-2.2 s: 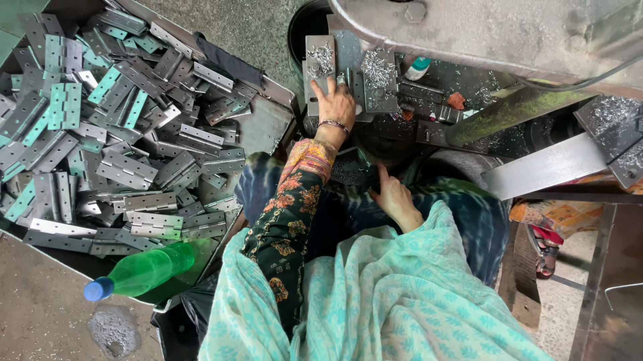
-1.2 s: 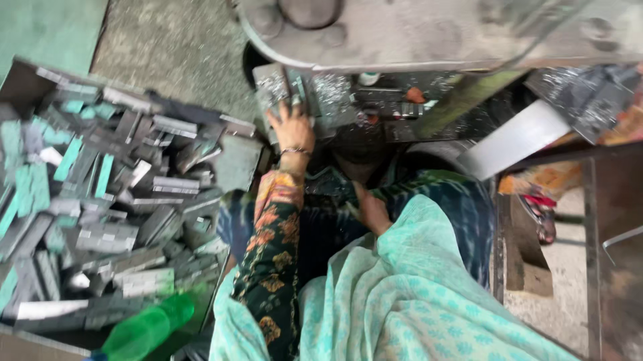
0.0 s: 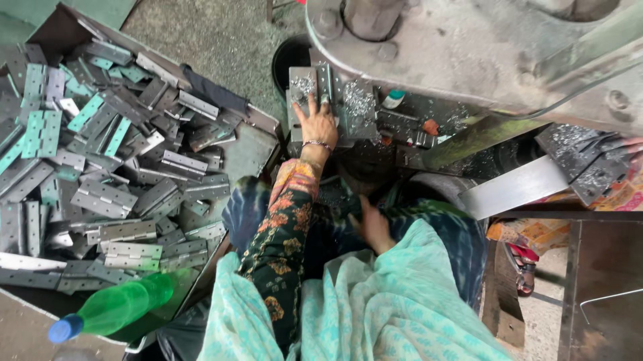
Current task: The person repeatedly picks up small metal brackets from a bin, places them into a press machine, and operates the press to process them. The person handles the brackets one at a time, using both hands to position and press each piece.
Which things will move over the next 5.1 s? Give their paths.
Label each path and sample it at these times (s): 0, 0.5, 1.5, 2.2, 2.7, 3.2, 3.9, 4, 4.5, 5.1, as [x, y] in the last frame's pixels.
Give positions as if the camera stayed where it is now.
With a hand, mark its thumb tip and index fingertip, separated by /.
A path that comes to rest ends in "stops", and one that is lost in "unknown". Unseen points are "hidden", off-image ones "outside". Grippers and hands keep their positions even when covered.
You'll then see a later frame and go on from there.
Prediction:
press lever with black grip: [354, 207] [353, 200] [354, 193] [355, 196] [352, 195] stops
steel hinge: hidden hidden [211, 206] [213, 186] [229, 134] [326, 128] stops
left hand: [333, 118]/[327, 108] [314, 126]/[310, 111] [212, 213]/[219, 195] [218, 200]/[222, 184] [226, 144]/[216, 116] [310, 120]/[309, 99] [328, 146]/[325, 136] [327, 145]/[323, 136] [326, 145]/[323, 136] [326, 143]/[317, 142]

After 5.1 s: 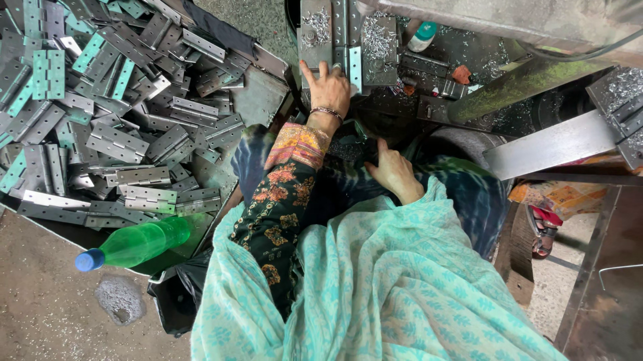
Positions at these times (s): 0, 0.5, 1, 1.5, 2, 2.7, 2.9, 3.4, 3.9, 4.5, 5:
press lever with black grip: [372, 151] [371, 149] [370, 148] [371, 151] [368, 146] [363, 128] [364, 126] [374, 141] [375, 159] stops
steel hinge: [349, 68] [348, 68] [349, 72] [350, 73] [350, 77] [350, 73] [350, 70] [353, 55] [353, 48] [354, 40] [355, 30]
left hand: [349, 89]/[340, 87] [345, 92]/[343, 85] [341, 103]/[343, 93] [342, 97]/[341, 91] [345, 103]/[342, 91] [344, 109]/[343, 89] [351, 108]/[345, 90] [345, 81]/[344, 75] [345, 77]/[344, 71] [347, 67]/[348, 55] [341, 54]/[344, 47]
right hand: [367, 165]/[381, 137] [367, 164]/[381, 136] [364, 164]/[380, 135] [366, 165]/[382, 136] [362, 155]/[378, 116] [358, 139]/[363, 94] [357, 138]/[364, 91] [371, 157]/[384, 121] [369, 166]/[384, 137] [370, 169]/[384, 144] [364, 169]/[379, 147]

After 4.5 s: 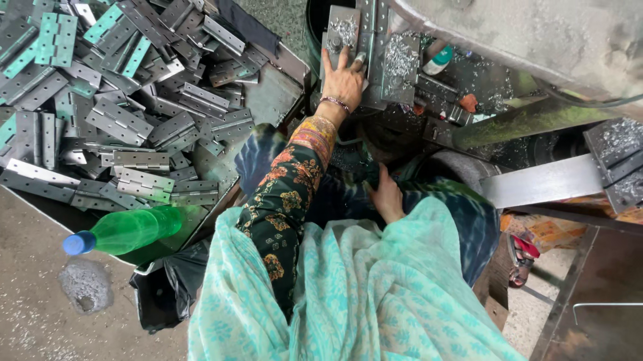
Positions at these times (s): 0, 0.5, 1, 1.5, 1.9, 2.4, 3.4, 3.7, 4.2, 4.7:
press lever with black grip: [372, 176] [372, 178] [372, 173] [372, 168] [374, 163] [378, 161] [375, 130] [374, 168] [371, 171] [369, 178]
steel hinge: [371, 55] [372, 45] [370, 33] [369, 28] [361, 77] [358, 84] [365, 75] [365, 66] stops
left hand: [359, 80]/[362, 68] [355, 66]/[358, 59] [359, 51]/[363, 42] [357, 51]/[358, 41] [352, 105]/[351, 96] [361, 95]/[359, 84] [369, 105]/[360, 84] [362, 90]/[357, 82] [360, 93]/[356, 86] [362, 93]/[357, 88]
right hand: [366, 183]/[383, 160] [361, 182]/[378, 162] [365, 185]/[382, 161] [366, 178]/[382, 155] [368, 175]/[385, 152] [373, 161]/[388, 142] [375, 130]/[378, 106] [370, 183]/[385, 153] [366, 181]/[383, 156] [358, 180]/[376, 162]

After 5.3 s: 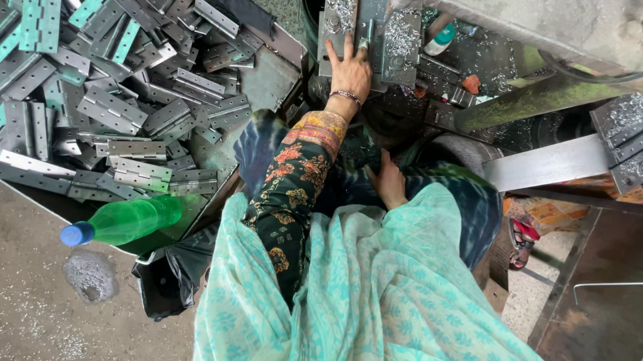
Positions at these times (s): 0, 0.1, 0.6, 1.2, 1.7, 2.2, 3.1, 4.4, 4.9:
press lever with black grip: [375, 162] [375, 162] [375, 165] [371, 165] [376, 158] [372, 166] [374, 161] [375, 148] [376, 149]
steel hinge: [370, 40] [371, 39] [371, 39] [369, 36] [368, 26] [370, 25] [368, 16] hidden hidden
left hand: [365, 69]/[361, 65] [367, 69]/[362, 63] [367, 64]/[363, 55] [366, 65]/[361, 59] [363, 58]/[360, 51] [367, 64]/[361, 54] [362, 63]/[360, 58] [216, 168]/[208, 155] [203, 173]/[211, 162]

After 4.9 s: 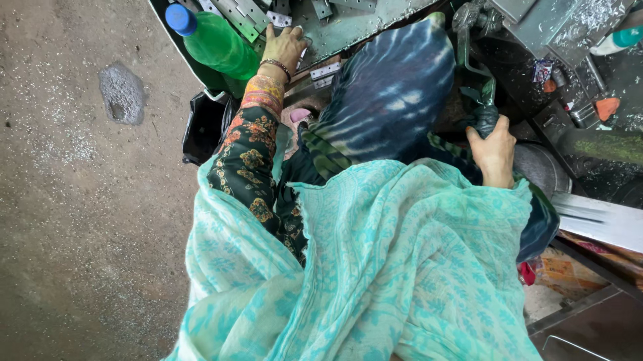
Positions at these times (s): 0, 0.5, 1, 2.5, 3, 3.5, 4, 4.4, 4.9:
press lever with black grip: [485, 120] [486, 120] [486, 125] [465, 134] [463, 135] [473, 131] [471, 133] [457, 136] [472, 131]
steel hinge: [297, 35] [313, 10] outside [537, 16] [543, 11] outside outside outside outside
left hand: [292, 55]/[305, 47] [308, 39]/[322, 26] outside [523, 36]/[519, 25] [517, 38]/[515, 30] [519, 28]/[519, 20] [517, 23]/[524, 11] [524, 22]/[530, 7] [538, 8]/outside
right hand: [469, 129]/[494, 119] [469, 130]/[495, 120] [468, 136]/[497, 124] [449, 137]/[479, 126] [449, 137]/[478, 126] [456, 140]/[480, 129] [455, 137]/[482, 124] [444, 133]/[473, 123] [454, 140]/[479, 129]

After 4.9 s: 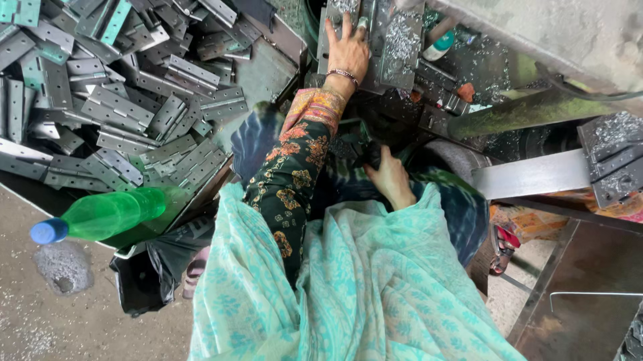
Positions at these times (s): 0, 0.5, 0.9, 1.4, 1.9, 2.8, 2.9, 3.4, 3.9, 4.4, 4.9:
press lever with black grip: [374, 155] [366, 160] [366, 162] [372, 155] [375, 149] [380, 151] [380, 151] [380, 128] [365, 163] [370, 156] [372, 157]
steel hinge: [372, 20] [367, 22] [372, 18] [369, 21] [367, 69] [374, 46] [345, 38] [370, 54] [367, 46] [370, 29] [370, 20]
steel hinge: hidden hidden hidden hidden hidden [411, 69] [393, 70] [606, 149] stops
left hand: [367, 47]/[363, 38] [361, 58]/[358, 47] [363, 50]/[361, 41] [362, 59]/[360, 48] [355, 97]/[358, 80] [380, 64]/[374, 50] [354, 58]/[355, 31] [369, 86]/[360, 71] [366, 73]/[359, 64] [363, 58]/[361, 51] [362, 50]/[361, 40]
right hand: [365, 167]/[381, 150] [356, 164]/[373, 145] [357, 167]/[374, 147] [363, 165]/[379, 149] [367, 159]/[384, 145] [412, 82]/[418, 79] [399, 85]/[408, 78] [376, 131]/[383, 110] [357, 167]/[374, 146] [363, 166]/[381, 145] [365, 167]/[382, 148]

